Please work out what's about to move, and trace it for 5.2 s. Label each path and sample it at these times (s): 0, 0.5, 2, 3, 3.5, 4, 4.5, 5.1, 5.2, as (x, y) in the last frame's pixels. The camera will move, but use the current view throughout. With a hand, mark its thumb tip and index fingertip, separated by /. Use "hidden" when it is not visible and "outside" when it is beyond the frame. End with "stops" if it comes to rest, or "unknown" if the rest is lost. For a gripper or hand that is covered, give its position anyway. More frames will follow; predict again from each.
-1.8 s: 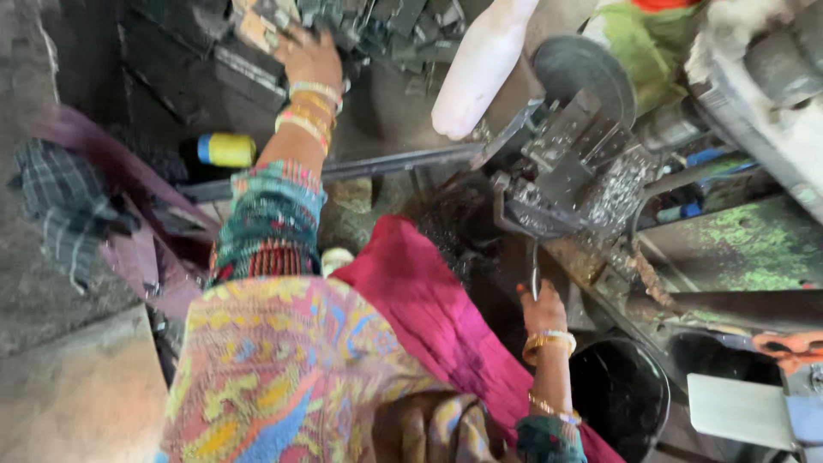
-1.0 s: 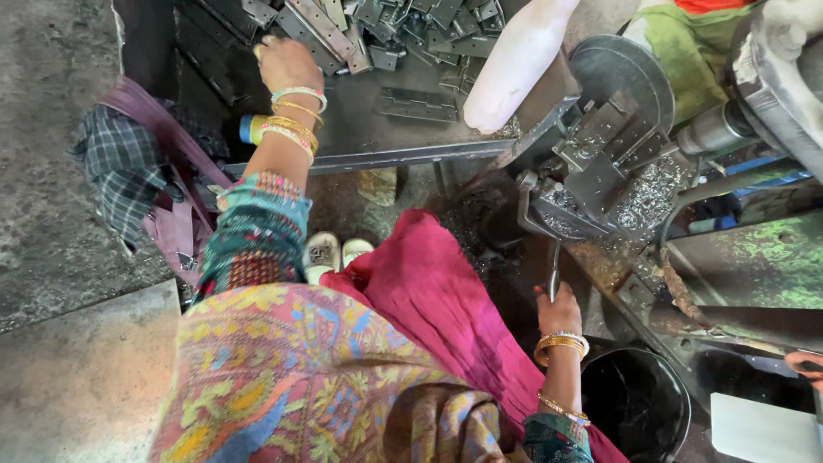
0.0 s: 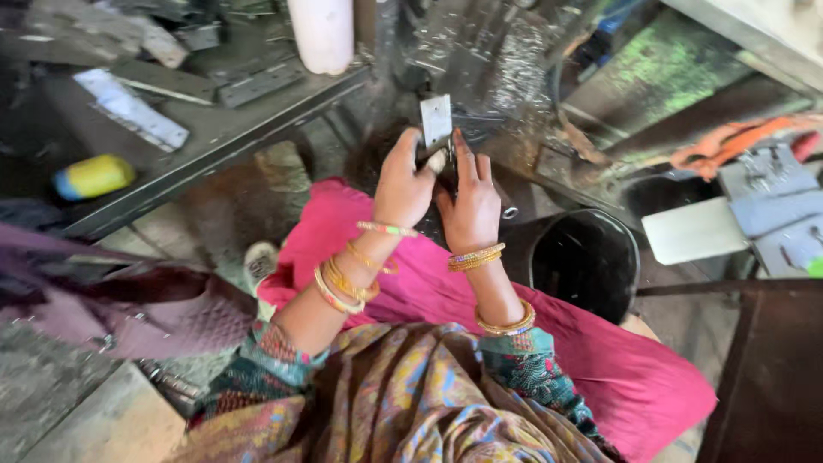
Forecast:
bent metal lever handle: (478, 186) (493, 195) (466, 158) (457, 177) (455, 190) (448, 196) (453, 206) (453, 190) (457, 178)
steel hinge: (437, 131) (431, 150) (464, 60) (461, 49) (469, 37) (468, 37) (478, 43) (471, 23) (470, 34)
left hand: (437, 151)/(424, 134) (433, 163)/(443, 150) (446, 114)/(441, 105) (450, 91)/(443, 83) (458, 77)/(452, 71) (459, 72)/(454, 67) (464, 71)/(457, 65) (457, 57)/(449, 46) (466, 75)/(451, 60)
right hand: (438, 186)/(460, 132) (432, 196)/(449, 152) (480, 182)/(485, 158) (449, 210)/(465, 211) (450, 202)/(467, 206) (446, 214)/(460, 216) (440, 220)/(456, 225) (451, 214)/(468, 210) (454, 200)/(474, 191)

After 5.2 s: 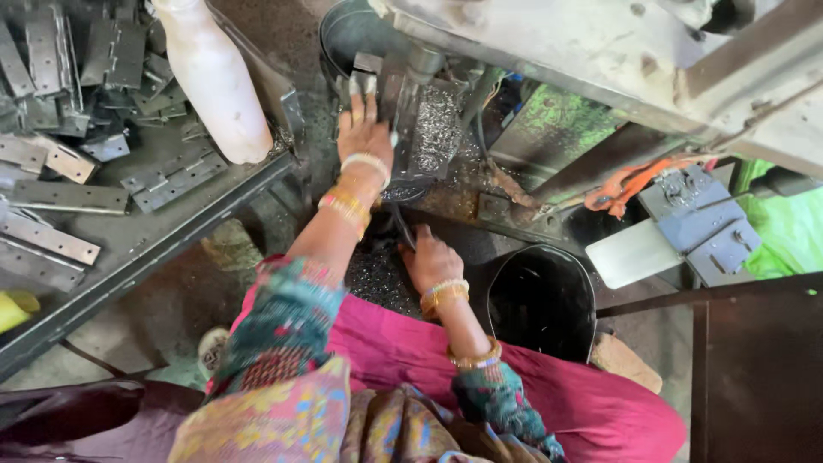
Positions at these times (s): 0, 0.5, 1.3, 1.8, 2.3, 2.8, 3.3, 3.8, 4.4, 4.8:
bent metal lever handle: (404, 229) (403, 230) (405, 255) (404, 248) (402, 244) (410, 249) (415, 241) (415, 235) (408, 241) (407, 236)
steel hinge: (392, 100) (401, 95) (390, 137) (389, 124) (386, 112) (366, 93) hidden hidden hidden hidden
dark steel hinge: (175, 177) (175, 177) (175, 177) (175, 177) (175, 177) (175, 177) (175, 177) (194, 184) (223, 162) (384, 143)
left hand: (396, 135)/(380, 123) (413, 132)/(411, 118) (390, 166)/(372, 155) (385, 157)/(372, 147) (378, 140)/(371, 135) (383, 126)/(373, 113) (177, 178)/(156, 155) (204, 179)/(163, 140) (244, 153)/(237, 135) (389, 181)/(390, 167)
right hand: (404, 251)/(422, 238) (399, 256)/(419, 243) (396, 276)/(410, 273) (398, 269)/(410, 266) (398, 261)/(415, 259) (407, 277)/(423, 274) (412, 262)/(430, 247) (413, 259)/(428, 250) (407, 262)/(425, 252) (403, 255)/(421, 247)

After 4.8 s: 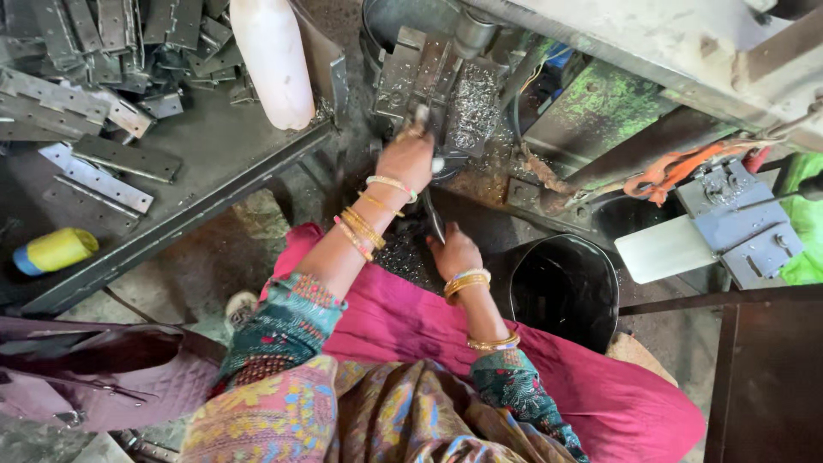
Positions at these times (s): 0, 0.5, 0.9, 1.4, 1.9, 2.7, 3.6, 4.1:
dark steel hinge: (424, 118) (416, 111) (429, 110) (422, 99) (431, 80) (417, 147) (427, 100) (427, 104)
left hand: (422, 161)/(423, 148) (423, 142)/(412, 128) (422, 145)/(409, 135) (413, 126)/(412, 119) (424, 103)/(420, 96) (418, 159)/(412, 140) (420, 126)/(412, 119) (422, 127)/(413, 122)
right hand: (429, 236)/(448, 230) (421, 244)/(437, 242) (424, 248)/(434, 249) (423, 250)/(436, 248) (427, 243)/(442, 236) (422, 240)/(441, 226) (422, 254)/(436, 247) (428, 241)/(441, 238)

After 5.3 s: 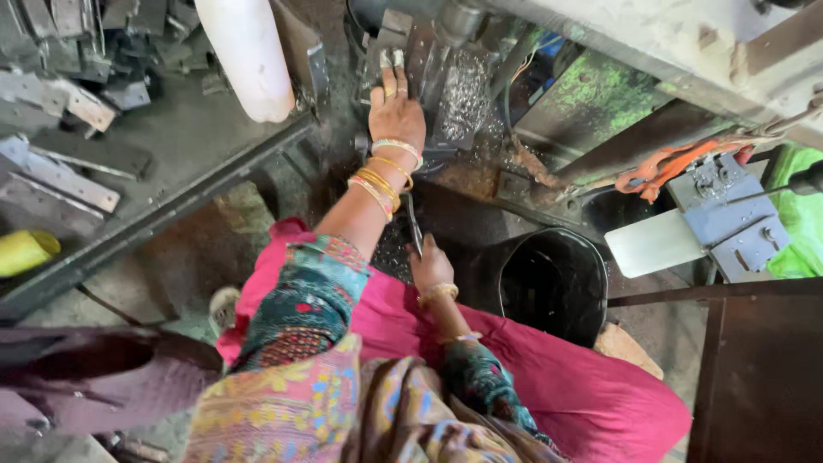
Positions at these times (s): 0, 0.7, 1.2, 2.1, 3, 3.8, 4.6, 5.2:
bent metal lever handle: (414, 226) (427, 222) (431, 216) hidden (426, 214) (417, 234) (426, 216) (427, 210)
dark steel hinge: (419, 80) (396, 83) hidden hidden hidden hidden hidden hidden
folded steel hinge: (87, 154) (87, 154) (97, 173) (406, 167) (414, 124) (420, 99) (433, 78) (422, 135)
left hand: (412, 109)/(407, 106) (406, 107)/(406, 89) (136, 144)/(68, 142) (395, 173)/(393, 149) (419, 164)/(403, 147) (411, 118)/(404, 110) (421, 97)/(419, 89) (406, 180)/(403, 149)
right hand: (416, 243)/(430, 240) (424, 244)/(438, 247) (426, 240)/(442, 236) (410, 213)/(432, 164) (422, 236)/(437, 220) (411, 247)/(428, 245) (422, 246)/(436, 240) (416, 227)/(437, 213)

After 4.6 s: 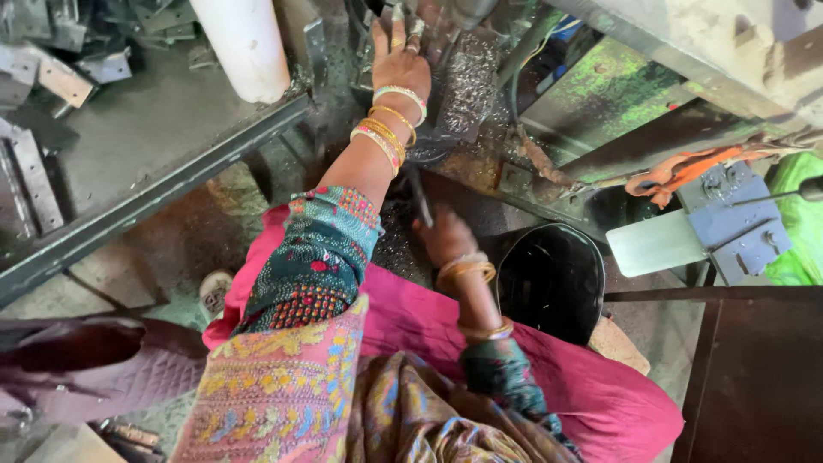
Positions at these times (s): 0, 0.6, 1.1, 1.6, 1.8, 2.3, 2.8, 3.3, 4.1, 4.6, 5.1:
bent metal lever handle: (420, 199) (421, 194) (425, 190) (419, 218) (416, 209) (418, 200) (421, 197) (417, 221) (424, 205) (422, 204) (418, 201)
folded steel hinge: (427, 51) (415, 114) (426, 62) (420, 80) (408, 94) (411, 85) (421, 59) (425, 46) hidden hidden hidden
shiny silver hinge: (22, 184) (22, 184) (22, 184) (22, 184) (22, 184) (22, 184) (22, 184) (22, 184) (45, 173) (352, 40) (414, 104)
left hand: (415, 73)/(412, 64) (399, 163)/(395, 130) (430, 95)/(421, 92) (410, 110)/(402, 105) (404, 123)/(393, 117) (403, 117)/(396, 111) (410, 91)/(403, 87) (413, 79)/(404, 71) (60, 157)/(48, 159) (369, 69)/(373, 57) (408, 148)/(394, 138)
right hand: (417, 230)/(432, 225) (409, 211)/(431, 197) (416, 215)/(436, 199) (412, 235)/(421, 232) (413, 224)/(429, 221) (413, 231)/(431, 225) (413, 223)/(429, 220) (414, 230)/(431, 224) (417, 227)/(436, 223) (419, 226)/(437, 218) (409, 219)/(435, 209)

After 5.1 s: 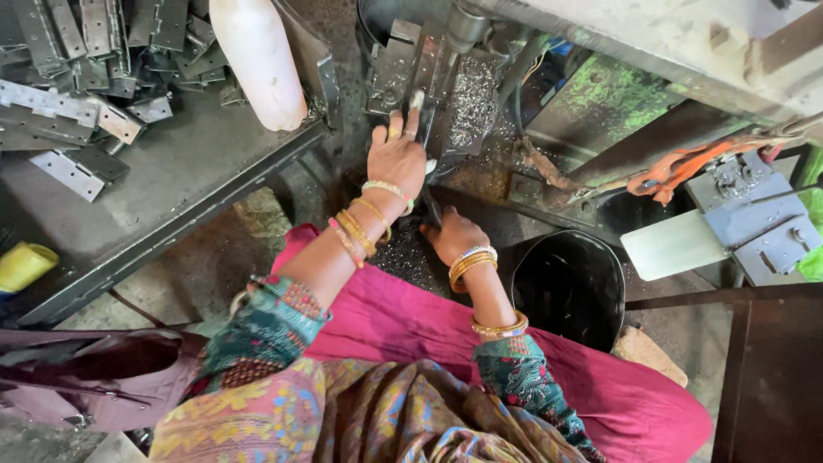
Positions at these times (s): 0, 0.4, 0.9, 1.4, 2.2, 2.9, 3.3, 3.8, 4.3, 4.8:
bent metal lever handle: (432, 208) (430, 221) (432, 217) (431, 218) (435, 205) (434, 195) (440, 231) (431, 213) (434, 216) (430, 229)
shiny silver hinge: (422, 116) (426, 82) (429, 81) (431, 70) (436, 124) (430, 103) (433, 107) (423, 87) (429, 98) (430, 85)
left hand: (421, 158)/(408, 148) (424, 121)/(414, 114) (421, 112)/(414, 109) (425, 92)/(420, 89) (419, 176)/(415, 145) (420, 138)/(412, 132) (423, 135)/(413, 130) (420, 125)/(416, 119) (420, 121)/(416, 112) (421, 113)/(417, 105)
right hand: (423, 225)/(449, 216) (425, 244)/(441, 243) (427, 233)/(442, 233) (425, 236)/(442, 237) (426, 234)/(446, 223) (429, 216)/(450, 200) (429, 251)/(443, 243) (428, 234)/(443, 230) (423, 238)/(438, 234) (426, 243)/(441, 241)

